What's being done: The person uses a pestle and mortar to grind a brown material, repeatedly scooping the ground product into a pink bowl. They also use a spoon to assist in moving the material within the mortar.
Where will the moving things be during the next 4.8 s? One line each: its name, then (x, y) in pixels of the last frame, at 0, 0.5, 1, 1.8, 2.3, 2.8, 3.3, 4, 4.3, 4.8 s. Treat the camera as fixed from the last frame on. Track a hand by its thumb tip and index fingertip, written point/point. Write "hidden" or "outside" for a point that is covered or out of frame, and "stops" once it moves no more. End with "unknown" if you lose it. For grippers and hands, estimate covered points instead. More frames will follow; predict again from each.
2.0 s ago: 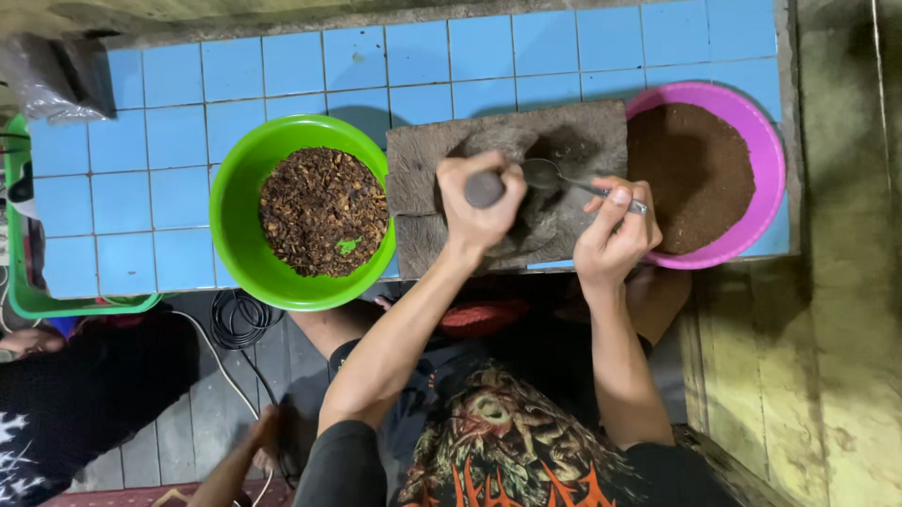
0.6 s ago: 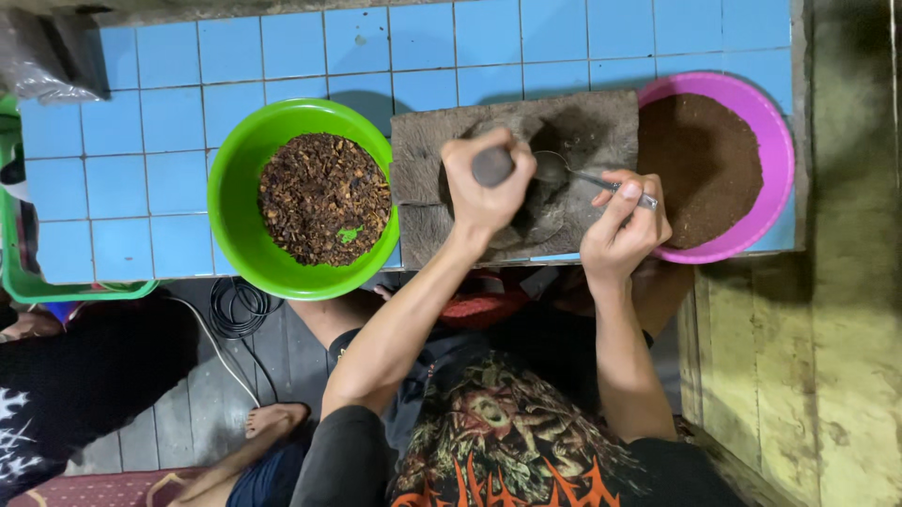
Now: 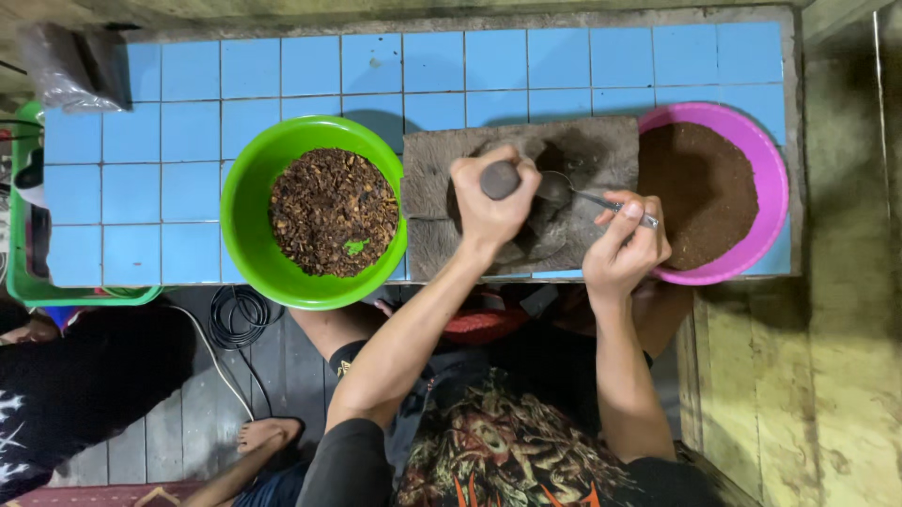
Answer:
dark brown pestle: (499, 182) (500, 177) (475, 181) (498, 185) (481, 182) (489, 165) (513, 189) (507, 192) (487, 189) (492, 187)
left hand: (526, 164)/(513, 192) (529, 158)/(515, 186) (512, 153)/(496, 190) (535, 163)/(524, 193) (516, 155)/(502, 193) (537, 149)/(518, 182) (547, 170)/(528, 196) (539, 171)/(519, 200) (528, 163)/(501, 200) (528, 172)/(510, 199)

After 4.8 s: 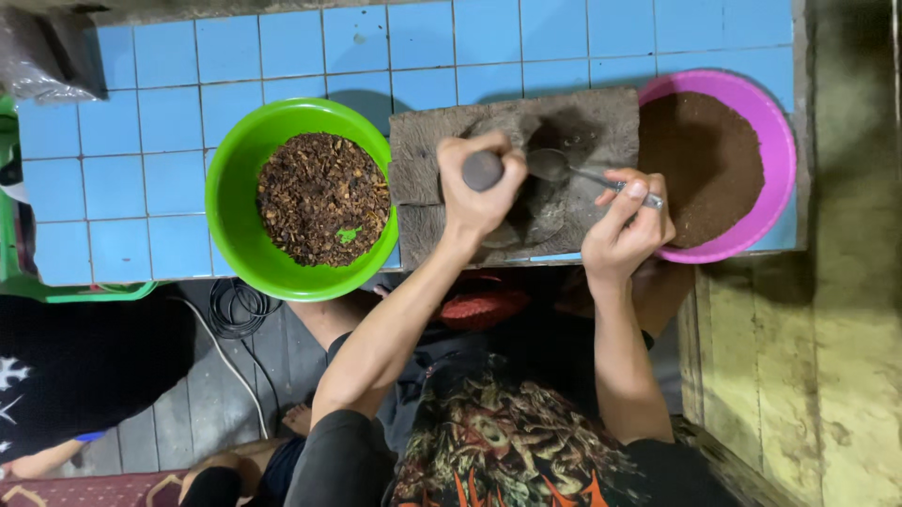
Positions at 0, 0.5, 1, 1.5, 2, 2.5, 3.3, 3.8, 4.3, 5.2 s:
dark brown pestle: (482, 170) (478, 189) (471, 183) (443, 190) (462, 177) (467, 193) (442, 187) (465, 176) (473, 160) (453, 198)
left hand: (520, 154)/(501, 183) (509, 157)/(497, 193) (503, 152)/(494, 186) (481, 151)/(474, 196) (497, 152)/(488, 184) (502, 165)/(490, 198) (471, 154)/(470, 197) (494, 148)/(485, 184) (504, 136)/(492, 167) (455, 161)/(449, 209)

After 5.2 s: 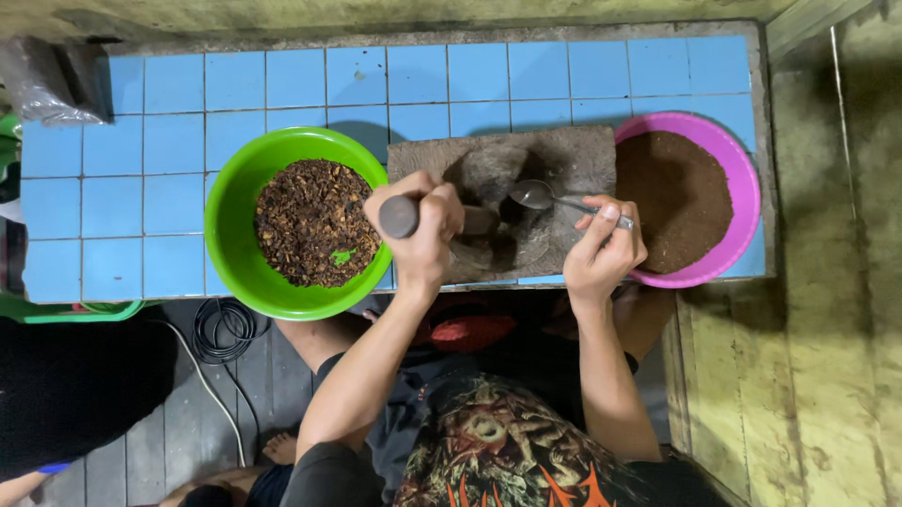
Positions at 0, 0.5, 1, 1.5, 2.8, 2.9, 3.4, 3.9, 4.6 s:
dark brown pestle: (448, 220) (427, 208) (438, 207) (465, 212) (469, 213) (468, 215) (446, 228) (427, 211) (420, 218)
left hand: (451, 187)/(444, 230) (463, 183)/(458, 222) (470, 182)/(469, 219) (489, 180)/(485, 213) (490, 182)/(485, 216) (493, 183)/(487, 217) (486, 192)/(476, 230) (462, 178)/(456, 218) (460, 174)/(459, 224)

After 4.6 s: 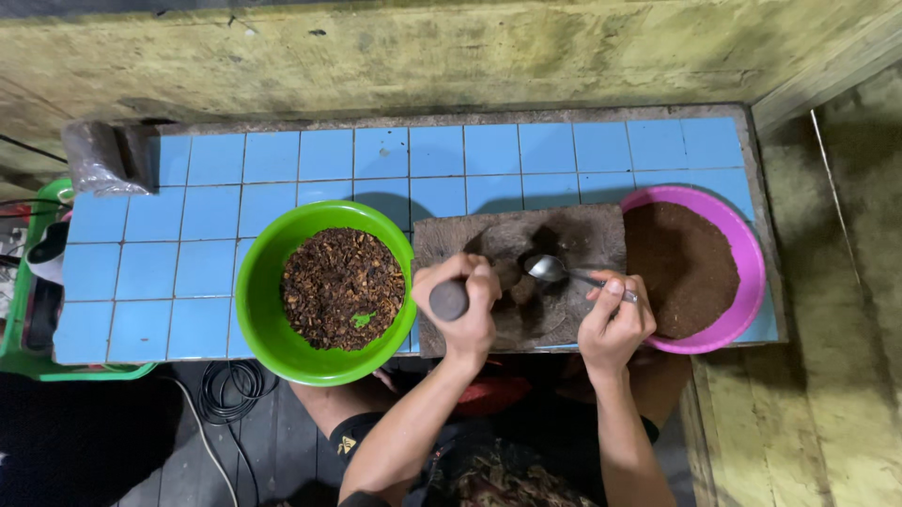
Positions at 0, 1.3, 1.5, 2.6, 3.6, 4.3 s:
dark brown pestle: (451, 299) (464, 282) (485, 270) (468, 283) (489, 280) (481, 269)
metal spoon: (581, 277) (586, 278) (585, 277) (591, 279) stops
left hand: (488, 260)/(487, 303) (506, 256)/(495, 291) (519, 249)/(504, 280) (502, 258)/(495, 296) (502, 251)/(500, 286) (500, 245)/(499, 274)
right hand: (621, 279)/(592, 278) (629, 282)/(599, 279) (631, 283)/(602, 280) (633, 283)/(602, 281) (650, 283)/(614, 276) (640, 284)/(607, 280)

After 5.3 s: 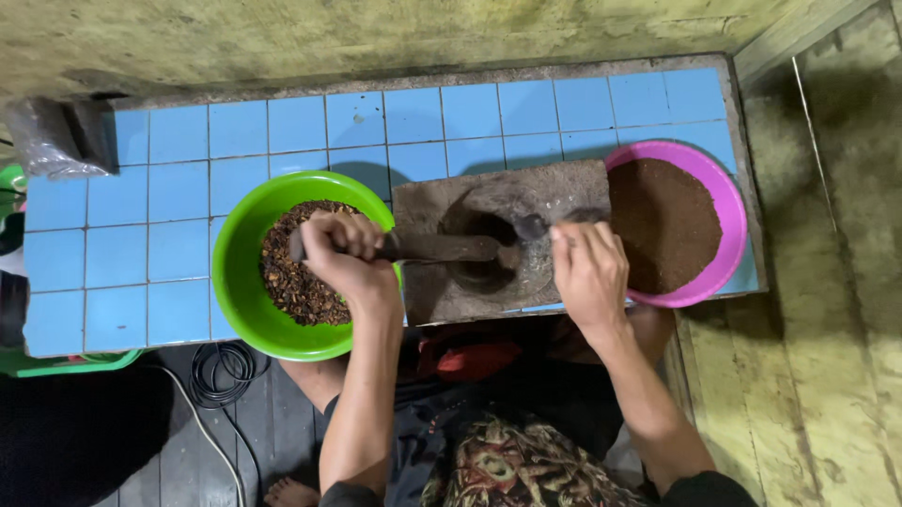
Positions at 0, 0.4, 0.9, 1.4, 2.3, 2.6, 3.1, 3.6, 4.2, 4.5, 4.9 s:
metal spoon: (557, 225) (571, 247) (556, 251) (543, 243) (550, 249) (548, 238) (525, 235) (554, 204) (545, 222) (545, 217) (552, 221)
left hand: (331, 210)/(337, 246) (307, 230)/(312, 258) (307, 239)/(314, 265) stops
right hand: (556, 230)/(558, 235) (594, 239)/(588, 245) (577, 242)/(571, 260) (548, 245)/(551, 251) (570, 222)/(562, 249) (569, 204)/(560, 232) (525, 198)/(527, 230) (568, 173)/(561, 204) (557, 195)/(555, 220) (545, 192)/(551, 214) (560, 193)/(557, 220)

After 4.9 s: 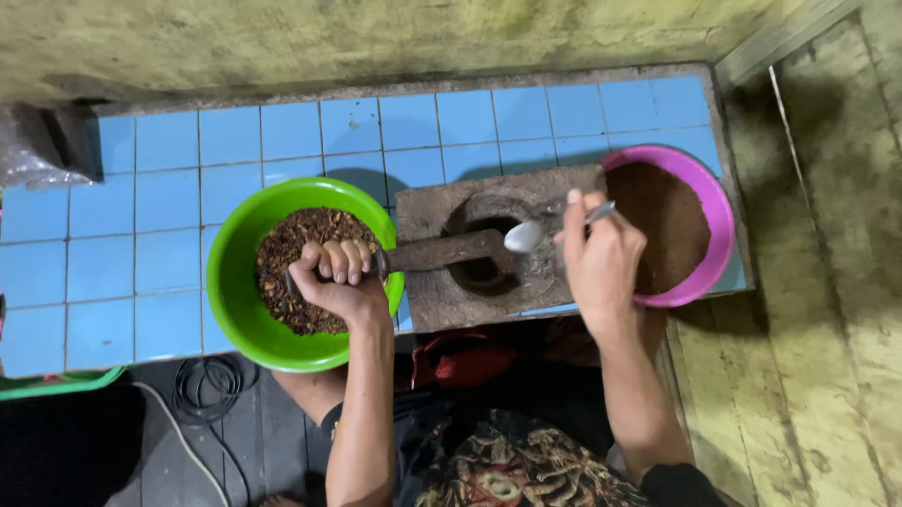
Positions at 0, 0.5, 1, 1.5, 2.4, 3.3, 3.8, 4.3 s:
metal spoon: (560, 225) (546, 232) (556, 219) (536, 209) (552, 220) (516, 247) (499, 265) (505, 240)
left hand: (314, 255)/(322, 280) (318, 255)/(326, 279) (314, 256)/(323, 281) (315, 256)/(324, 281) (316, 258)/(325, 282) (315, 275)/(335, 296) (300, 282)/(335, 299) (291, 287)/(335, 297)
right hand: (568, 198)/(564, 225) (548, 204)/(543, 226) (561, 189)/(556, 215) (537, 181)/(534, 204) (545, 194)/(552, 216) (515, 251)/(506, 249) (511, 275)/(500, 277) (512, 251)/(499, 252)

